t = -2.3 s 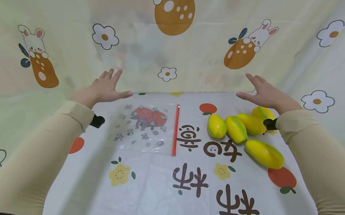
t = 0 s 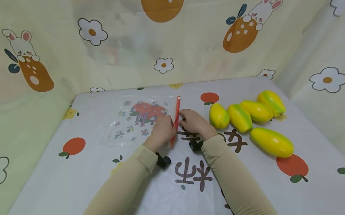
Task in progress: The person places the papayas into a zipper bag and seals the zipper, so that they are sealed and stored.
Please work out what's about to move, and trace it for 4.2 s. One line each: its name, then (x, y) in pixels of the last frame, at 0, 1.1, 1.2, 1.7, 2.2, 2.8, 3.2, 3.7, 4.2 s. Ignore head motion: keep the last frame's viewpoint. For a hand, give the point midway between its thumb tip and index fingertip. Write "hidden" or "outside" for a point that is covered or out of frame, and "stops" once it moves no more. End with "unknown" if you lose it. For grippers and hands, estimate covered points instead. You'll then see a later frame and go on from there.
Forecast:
left hand: (179, 126) (178, 129) (178, 129) (174, 126) (170, 130) (174, 134) stops

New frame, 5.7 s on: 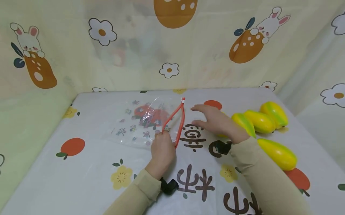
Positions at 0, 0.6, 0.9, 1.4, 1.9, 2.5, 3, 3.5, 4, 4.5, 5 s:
yellow-green papaya: (278, 154) (278, 154) (278, 154) (276, 155) (286, 149) (269, 119) (230, 110) (198, 113) (183, 116) (177, 115) (173, 115)
right hand: (198, 116) (288, 134) (288, 151) (285, 155) (298, 151) (282, 120) (241, 110) (208, 110) (192, 114) (187, 113) (187, 112)

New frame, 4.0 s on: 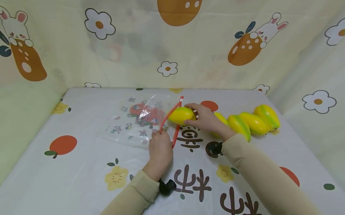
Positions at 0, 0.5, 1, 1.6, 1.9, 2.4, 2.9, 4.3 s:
yellow-green papaya: (181, 116) (175, 115) (171, 114) (168, 113) (166, 112) (162, 112) (163, 111) (159, 110)
left hand: (175, 138) (175, 138) (174, 137) (173, 135) (174, 135) (173, 132) stops
right hand: (190, 114) (185, 113) (184, 112) (182, 112) (181, 112) (179, 113) (178, 113) (278, 110)

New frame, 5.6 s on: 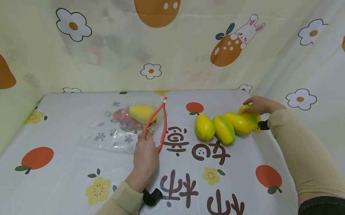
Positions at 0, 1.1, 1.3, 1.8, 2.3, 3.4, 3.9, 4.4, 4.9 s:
yellow-green papaya: (251, 115) (243, 90) (218, 95) (177, 114) (167, 120) (166, 117) (155, 116) (150, 114) (141, 117)
right hand: (246, 109) (253, 80) (230, 87) (191, 109) (183, 119) (180, 114) (171, 115) stops

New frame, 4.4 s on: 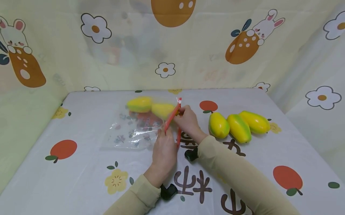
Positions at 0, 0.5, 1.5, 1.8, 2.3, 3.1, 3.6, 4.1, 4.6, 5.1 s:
yellow-green papaya: (255, 122) (255, 122) (255, 122) (255, 122) (254, 123) (268, 107) (241, 106) (202, 115) (179, 126) (175, 124)
right hand: (180, 113) (183, 113) (251, 101) (263, 109) (260, 119) (279, 109) (254, 105) (215, 114) (190, 123) (186, 120)

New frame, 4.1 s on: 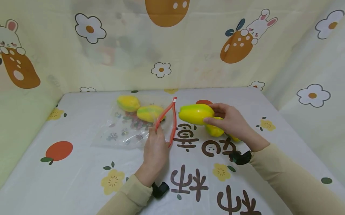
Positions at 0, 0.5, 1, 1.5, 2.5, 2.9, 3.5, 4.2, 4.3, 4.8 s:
yellow-green papaya: (197, 114) (175, 125) (171, 123) (170, 122) (159, 125) (154, 124) (142, 126) stops
left hand: (169, 133) (170, 131) (171, 133) (171, 132) (172, 131) (173, 131) (172, 126) (174, 129) stops
right hand: (210, 113) (186, 122) (182, 120) (181, 119) (175, 122) (171, 123) (186, 118) (231, 108) (231, 110) (233, 115)

